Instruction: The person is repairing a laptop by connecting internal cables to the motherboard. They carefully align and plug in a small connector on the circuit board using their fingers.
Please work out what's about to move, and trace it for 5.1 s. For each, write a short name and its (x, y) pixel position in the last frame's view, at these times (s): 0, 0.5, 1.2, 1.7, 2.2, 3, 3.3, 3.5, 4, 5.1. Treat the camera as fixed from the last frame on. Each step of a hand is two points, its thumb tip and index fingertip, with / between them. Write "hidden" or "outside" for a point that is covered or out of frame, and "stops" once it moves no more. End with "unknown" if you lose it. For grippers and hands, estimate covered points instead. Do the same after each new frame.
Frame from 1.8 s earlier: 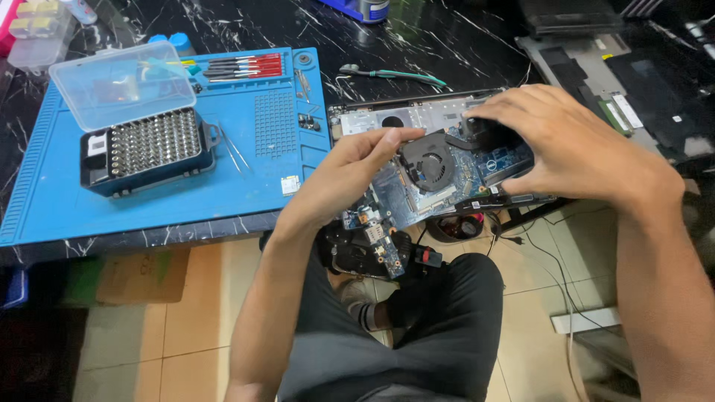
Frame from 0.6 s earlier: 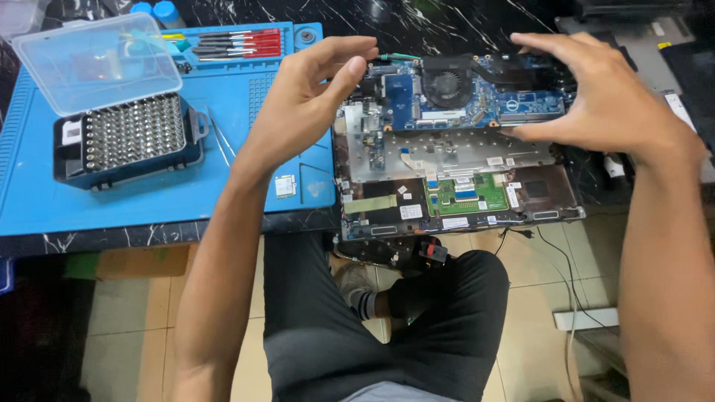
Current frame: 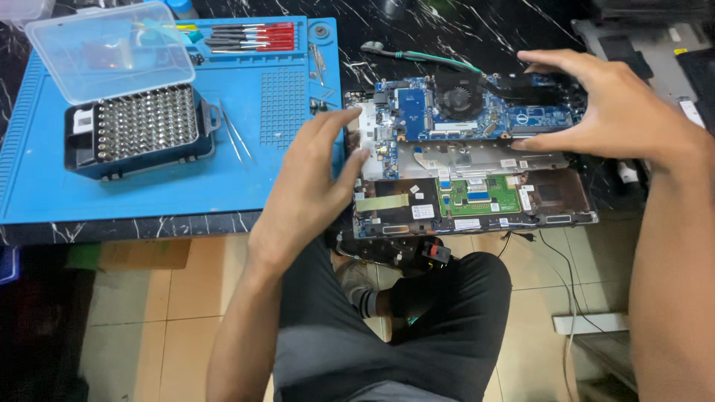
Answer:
blue laptop motherboard with fan: (478, 109) (457, 115) (447, 114) (458, 104) (447, 113) stops
left hand: (367, 149)/(360, 109) (366, 192)/(347, 164) (366, 197)/(341, 184) (372, 205)/(352, 178) (370, 202)/(350, 182) (370, 202)/(350, 182) (371, 201)/(350, 181) (379, 195)/(346, 153) (408, 158)/(407, 114) (362, 141)/(334, 89)
right hand: (524, 148)/(522, 51) (501, 152)/(496, 60) (490, 151)/(483, 57) (501, 143)/(497, 49) (493, 151)/(484, 57) (490, 154)/(479, 57) (490, 154)/(479, 57) (487, 154)/(476, 60) (478, 159)/(472, 71) (474, 162)/(464, 80)

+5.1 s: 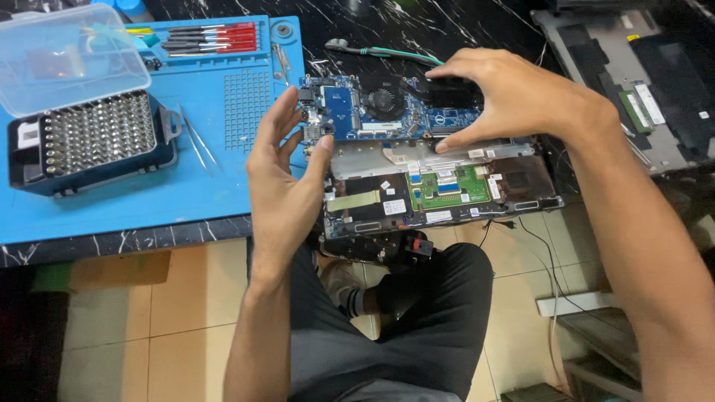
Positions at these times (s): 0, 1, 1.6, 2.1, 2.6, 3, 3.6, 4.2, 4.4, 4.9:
blue laptop motherboard with fan: (408, 109) (415, 112) (422, 111) (425, 111) (423, 113) (427, 112) (423, 119) stops
black cable with small connector: hidden (516, 80) (516, 80) (516, 80) (516, 80) (516, 74) (508, 76) (506, 90) stops
left hand: (326, 139)/(293, 88) (337, 145)/(303, 94) (336, 148)/(301, 99) (340, 152)/(304, 101) (339, 156)/(302, 110) (337, 160)/(303, 114) (333, 163)/(298, 116) stops
right hand: (442, 155)/(428, 74) (517, 127)/(535, 87) (505, 138)/(531, 98) (510, 137)/(531, 99) (508, 136)/(528, 98) (522, 79)/(508, 70) (512, 71)/(502, 69) (513, 96)/(506, 91) stops

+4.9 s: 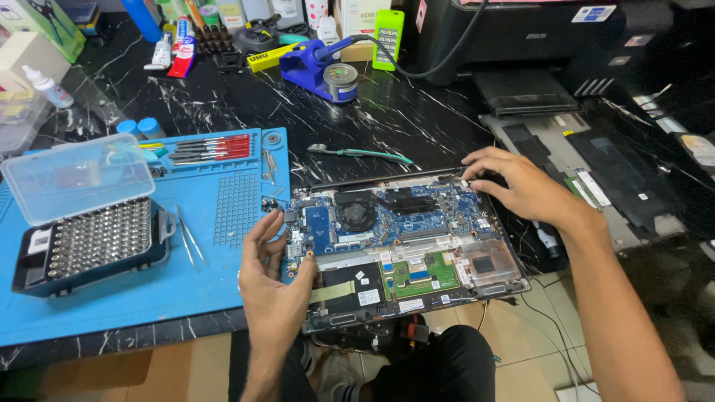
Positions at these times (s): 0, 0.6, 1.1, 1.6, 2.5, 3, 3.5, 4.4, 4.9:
left hand: (306, 257)/(278, 214) (307, 257)/(279, 215) (307, 254)/(280, 216) (308, 254)/(279, 217) (309, 248)/(281, 210) (309, 246)/(282, 208) (313, 246)/(284, 206) stops
right hand: (472, 186)/(464, 185) (474, 256)/(464, 182) (473, 248)/(461, 181) (472, 245)/(461, 180) (478, 244)/(462, 178) (478, 244)/(466, 183) (478, 240)/(463, 176) (470, 231)/(484, 193) (470, 223)/(486, 198)

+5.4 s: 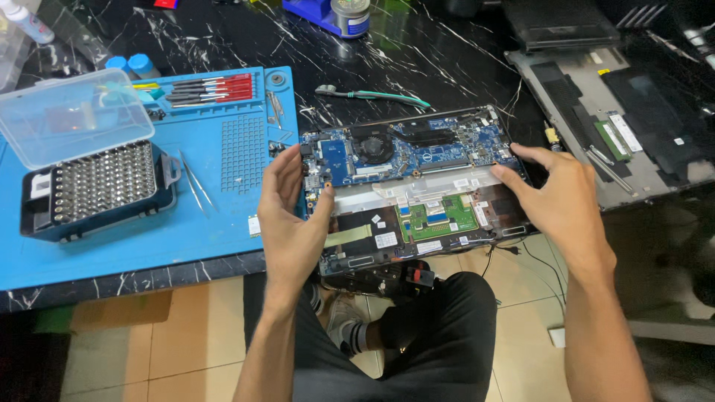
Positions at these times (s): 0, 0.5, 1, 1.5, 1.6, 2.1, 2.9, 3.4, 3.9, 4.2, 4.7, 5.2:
left hand: (330, 188)/(298, 148) (331, 189)/(301, 148) (334, 192)/(294, 147) (478, 183)/(494, 123) (479, 178)/(489, 116) (452, 179)/(481, 118) (454, 175)/(436, 128) (479, 167)/(488, 119) (412, 176)/(373, 123) (364, 189)/(303, 162) (355, 195)/(304, 171) (352, 198)/(308, 169)
right hand: (494, 168)/(512, 149) (499, 168)/(510, 151) (498, 172)/(514, 158) (493, 169)/(511, 161) (494, 168)/(510, 160) (497, 167)/(511, 159) (496, 168)/(511, 159) (496, 166)/(511, 158) (499, 168)/(512, 158) (500, 136)/(500, 120) (485, 124)/(488, 120) (493, 116)/(489, 114)

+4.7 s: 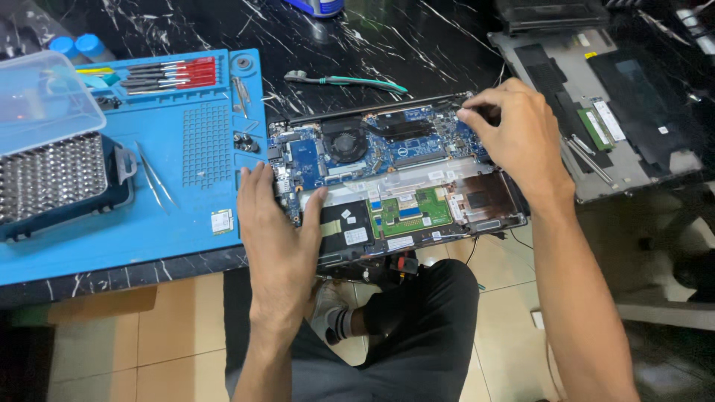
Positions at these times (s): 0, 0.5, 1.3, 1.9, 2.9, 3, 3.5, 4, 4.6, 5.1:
left hand: (321, 191)/(267, 165) (318, 194)/(270, 164) (314, 193)/(269, 158) (315, 193)/(269, 158) (327, 216)/(268, 155) (330, 220)/(268, 153) (326, 219)/(265, 161) (289, 226)/(274, 206) (275, 230)/(276, 215) (274, 230)/(274, 216)
right hand: (463, 113)/(466, 109) (472, 104)/(467, 102) (483, 130)/(482, 107) (474, 158)/(486, 109) (342, 203)/(351, 182) (344, 201)/(351, 186) (351, 184)/(355, 181) (345, 187)/(357, 172) (331, 185)/(342, 176) (329, 187)/(340, 178)

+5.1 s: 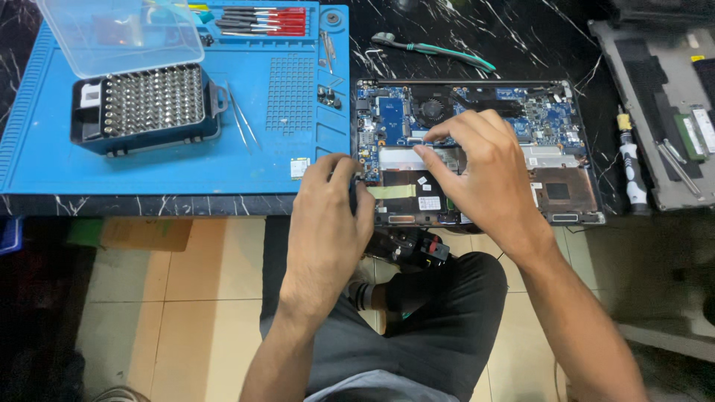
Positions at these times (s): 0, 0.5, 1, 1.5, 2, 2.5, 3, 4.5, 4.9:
black cable with small connector: (566, 89) (566, 89) (566, 89) (566, 89) (566, 89) (564, 89) (561, 87) (533, 84) (532, 86)
left hand: (360, 182)/(359, 169) (397, 160)/(354, 105) (394, 157)/(353, 101) (407, 147)/(361, 97) (550, 165)/(535, 116) (514, 99)/(531, 95) (529, 85)/(527, 88) (475, 99)/(525, 82) (484, 104)/(525, 89)
right hand: (418, 149)/(429, 142) (400, 153)/(399, 85) (407, 150)/(398, 79) (402, 157)/(401, 105) (584, 111)/(571, 91) (605, 109)/(571, 92) (611, 106)/(569, 97) (539, 97)/(539, 84) (550, 97)/(540, 88)

